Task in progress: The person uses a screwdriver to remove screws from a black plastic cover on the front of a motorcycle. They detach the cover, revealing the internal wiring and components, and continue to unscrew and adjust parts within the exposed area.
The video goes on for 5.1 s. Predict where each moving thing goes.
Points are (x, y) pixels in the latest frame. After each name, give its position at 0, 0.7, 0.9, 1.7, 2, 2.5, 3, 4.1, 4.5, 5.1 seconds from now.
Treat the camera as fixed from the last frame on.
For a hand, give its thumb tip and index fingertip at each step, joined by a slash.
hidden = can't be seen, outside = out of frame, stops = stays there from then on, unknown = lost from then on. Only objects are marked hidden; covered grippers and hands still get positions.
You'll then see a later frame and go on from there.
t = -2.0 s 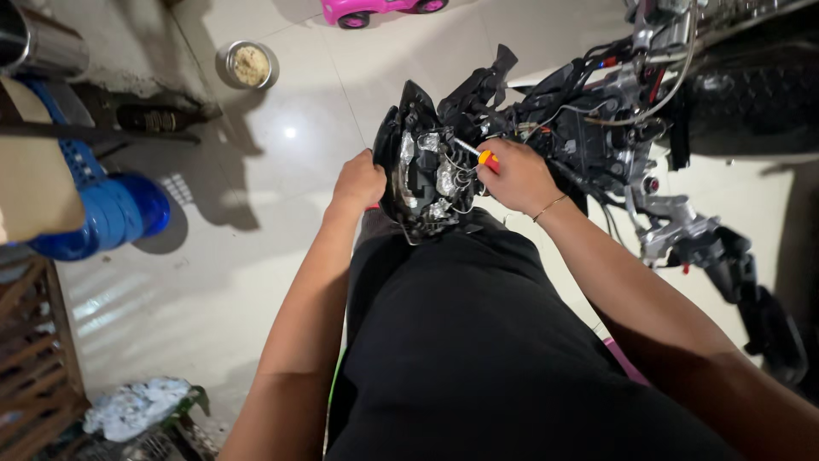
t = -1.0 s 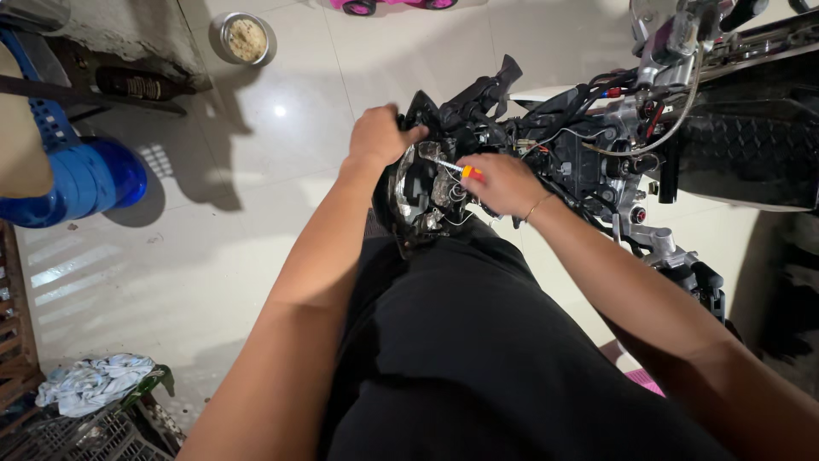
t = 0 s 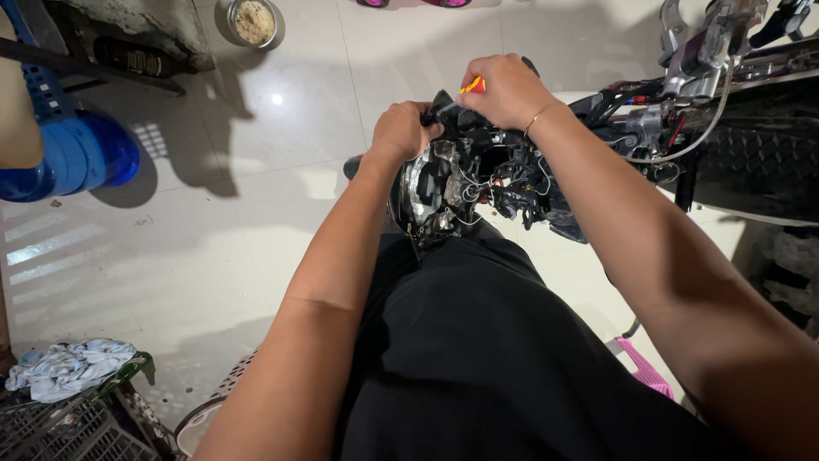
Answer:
red and yellow screwdriver: (471, 87) (460, 89) (456, 103) (460, 95) (459, 96) (454, 100) (459, 97) (454, 89) stops
right hand: (458, 100)/(469, 90) (452, 100)/(465, 91) (450, 86)/(473, 97) (451, 92)/(470, 92) (451, 94)/(471, 92) (448, 75)/(463, 86) (455, 90)/(477, 100) (447, 103)/(462, 74) (454, 93)/(460, 70) (449, 88)/(454, 60)

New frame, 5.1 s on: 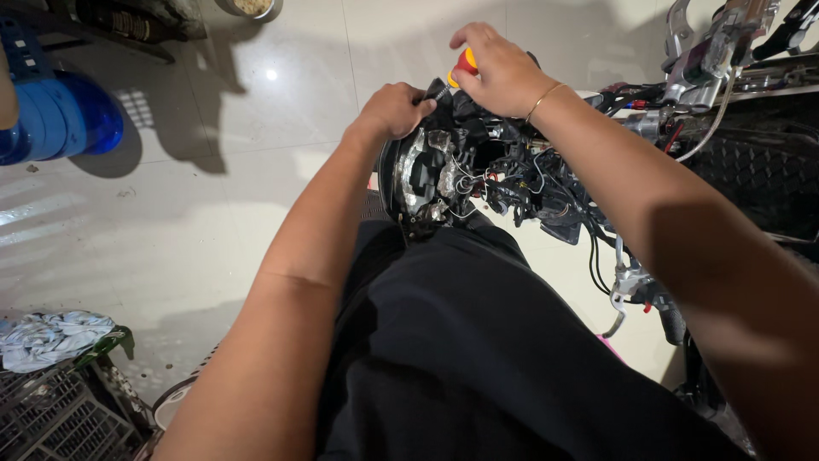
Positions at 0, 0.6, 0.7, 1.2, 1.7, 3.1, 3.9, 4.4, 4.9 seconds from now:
left hand: (435, 106)/(428, 101) (434, 102)/(425, 98) (431, 102)/(424, 97) (403, 82)/(422, 101) (398, 142)/(416, 116) (428, 114)/(418, 87) (423, 100)/(436, 90) (425, 104)/(429, 90) (430, 105)/(421, 67)
right hand: (453, 72)/(459, 44) (451, 60)/(470, 56) (452, 72)/(458, 44) (452, 78)/(459, 47) (456, 75)/(465, 60) (452, 65)/(469, 68) (450, 83)/(459, 39) (450, 73)/(471, 28) (452, 70)/(460, 40)

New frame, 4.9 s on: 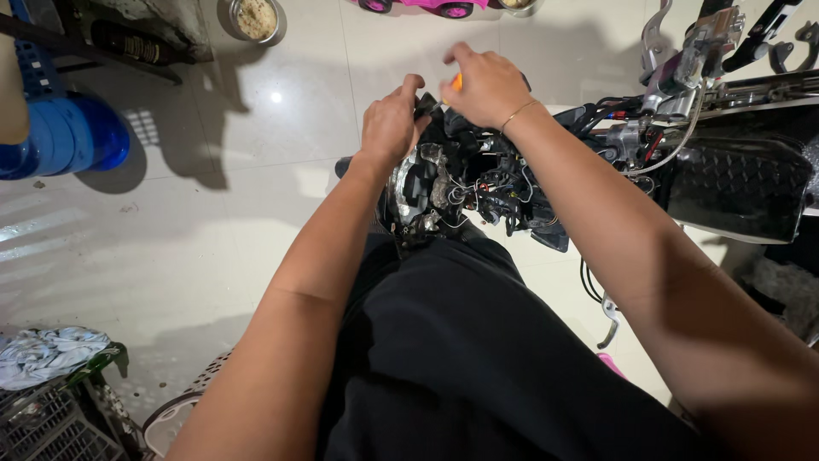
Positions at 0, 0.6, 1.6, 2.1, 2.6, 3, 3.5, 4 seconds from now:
red and yellow screwdriver: (456, 83) (450, 96) (463, 101) (458, 102) (474, 119) (510, 129) (494, 153) (525, 164)
black plastic headlight cover assembly: (416, 175) (414, 177) (411, 176) (411, 174) (413, 175) (417, 177) (429, 186) (429, 186)
left hand: (426, 121)/(417, 86) (427, 124)/(424, 90) (433, 122)/(430, 98) (430, 118)/(427, 107) (436, 117)/(437, 105) (439, 109)/(433, 100) (412, 58)/(408, 64) (465, 107)/(471, 108)
right hand: (446, 88)/(454, 60) (443, 109)/(450, 62) (459, 92)/(469, 100) (448, 115)/(456, 98) (470, 132)/(471, 113) (504, 135)/(515, 126) (503, 158)/(504, 152) (524, 169)/(535, 162)

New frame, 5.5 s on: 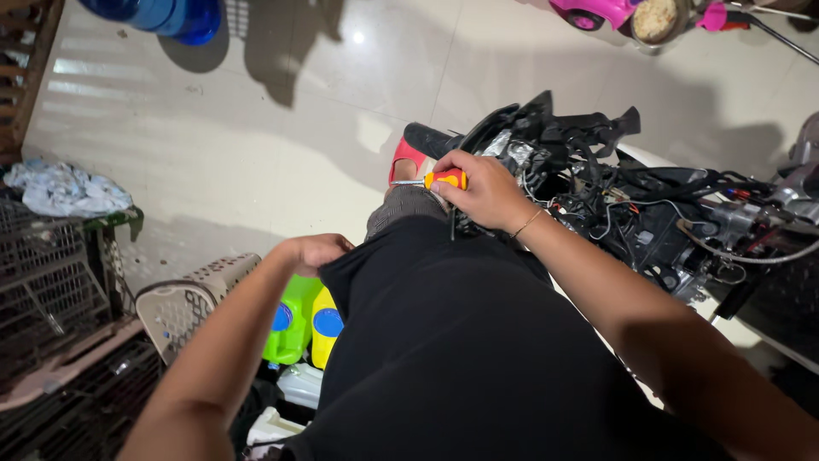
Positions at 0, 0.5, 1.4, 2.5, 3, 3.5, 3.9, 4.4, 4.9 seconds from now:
red and yellow screwdriver: (434, 181) (423, 214) (468, 180) (584, 149) (583, 153) (581, 154) (591, 149) stops
black plastic headlight cover assembly: (500, 156) (500, 156) (500, 156) (480, 172) stops
left hand: (356, 265)/(365, 267) (352, 295)/(362, 291) (370, 214)/(368, 217) (552, 128)/(553, 129) (554, 124)/(551, 126) (554, 124)/(550, 127) stops
right hand: (433, 186)/(439, 172) (423, 219)/(427, 205) (478, 180)/(471, 176) (583, 156)/(588, 149) (585, 156)/(588, 153) (589, 146)/(588, 176) (584, 153)/(593, 152) (583, 155)/(588, 155) (580, 148)/(591, 166)

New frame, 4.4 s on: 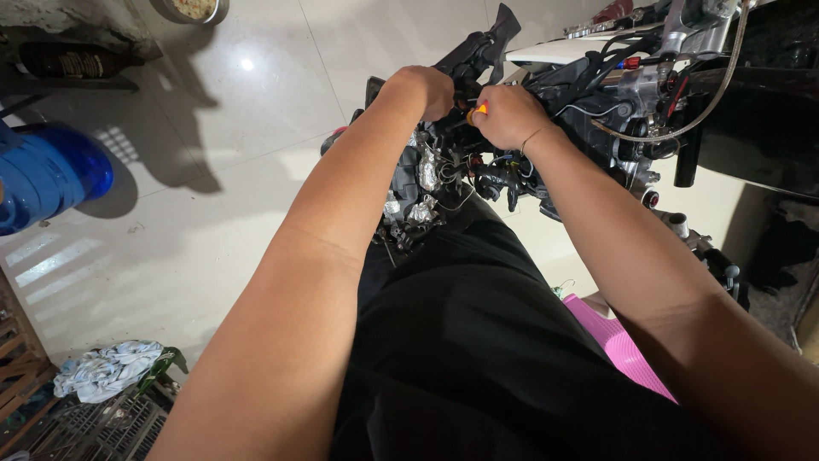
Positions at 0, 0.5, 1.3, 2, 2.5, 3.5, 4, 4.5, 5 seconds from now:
red and yellow screwdriver: (480, 110) (477, 109) (465, 111) (462, 108) (465, 109) (473, 105) hidden hidden hidden
right hand: (476, 116)/(482, 111) (469, 113)/(490, 121) (467, 108)/(484, 114) (463, 113)/(484, 113) (466, 122)/(475, 104) (469, 115)/(481, 97) (471, 109)/(482, 93) (468, 101)/(478, 86) (466, 100)/(484, 86)

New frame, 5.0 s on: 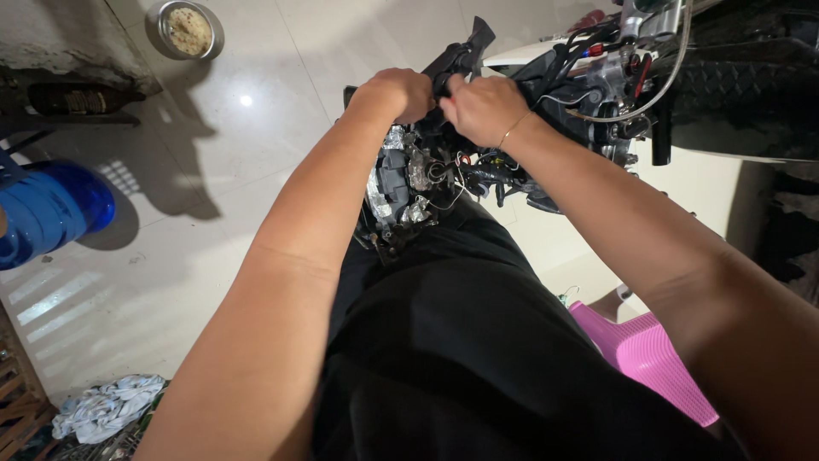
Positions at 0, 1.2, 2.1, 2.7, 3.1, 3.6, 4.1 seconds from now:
red and yellow screwdriver: hidden (462, 114) (457, 107) (462, 97) (455, 92) (447, 87) (444, 101)
black plastic headlight cover assembly: (389, 174) (394, 174) (393, 171) (390, 163) (385, 163) stops
left hand: (429, 105)/(420, 106) (433, 105)/(423, 104) (428, 103)/(424, 106) (430, 115)/(438, 78) (435, 119)/(432, 113) stops
right hand: (449, 108)/(465, 94) (454, 125)/(473, 82) (451, 117)/(461, 74) (454, 106)/(459, 73) (445, 84)/(465, 76) (440, 95)/(448, 61) (440, 84)/(459, 85)

